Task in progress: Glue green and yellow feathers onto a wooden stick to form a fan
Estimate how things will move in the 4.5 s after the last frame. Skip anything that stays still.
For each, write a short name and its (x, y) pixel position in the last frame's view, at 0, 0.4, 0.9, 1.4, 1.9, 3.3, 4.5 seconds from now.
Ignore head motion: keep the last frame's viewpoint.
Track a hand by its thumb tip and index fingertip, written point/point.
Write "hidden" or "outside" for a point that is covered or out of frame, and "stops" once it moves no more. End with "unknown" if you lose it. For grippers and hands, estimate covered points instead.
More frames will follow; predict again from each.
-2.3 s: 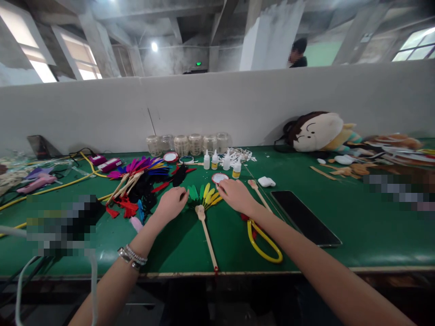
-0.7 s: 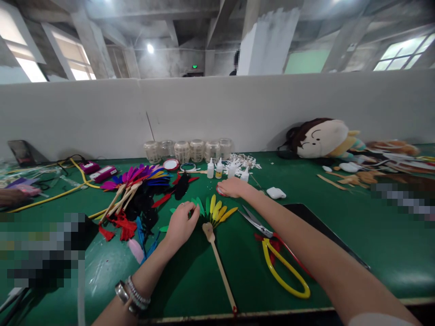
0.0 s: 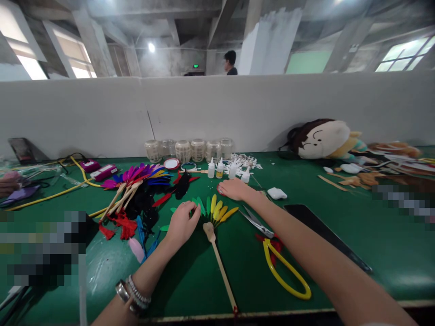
left hand: (199, 205)/(194, 217) (199, 205)/(194, 217) (199, 205)/(194, 217) (198, 205)/(193, 217) (196, 196)/(202, 202) (196, 202)/(203, 198) (190, 192)/(186, 206)
right hand: (221, 189)/(223, 190) (222, 189)/(222, 191) (224, 189)/(227, 192) (225, 185)/(228, 189) (215, 186)/(222, 194) (204, 197)/(208, 203) (211, 222)/(217, 230)

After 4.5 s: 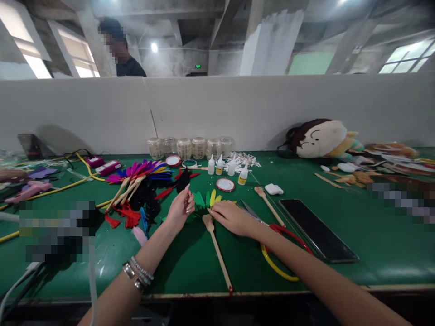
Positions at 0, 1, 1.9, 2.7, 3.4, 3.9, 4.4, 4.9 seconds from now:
thin wooden pick: (255, 177) (255, 177) (255, 177) (255, 177) (255, 177) (255, 177) (255, 177) (243, 184)
left hand: (191, 184)/(187, 197) (189, 183)/(186, 195) (204, 192)/(200, 205) (202, 192)/(199, 203) (193, 185)/(195, 201) (191, 185)/(192, 202) stops
right hand: (210, 212)/(215, 220) (208, 212)/(214, 218) (207, 202)/(212, 208) (197, 199)/(197, 208) (226, 177)/(230, 185) (241, 177)/(245, 185) (245, 188)/(246, 189) (244, 185)/(247, 190)

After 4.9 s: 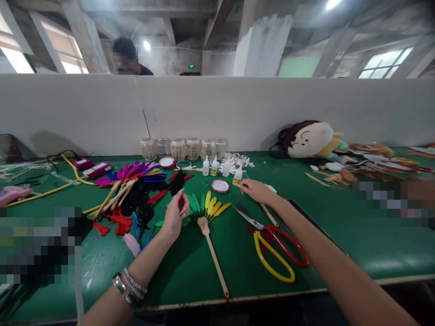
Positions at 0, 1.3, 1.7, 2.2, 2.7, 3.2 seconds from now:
thin wooden pick: (238, 185) (192, 214) (192, 216) (192, 217) (192, 219) (201, 210)
right hand: (238, 186)/(242, 191) (195, 217)/(200, 217) (195, 216)/(201, 214) (193, 217)/(201, 213) (193, 218)/(201, 213) (202, 210)/(209, 210)

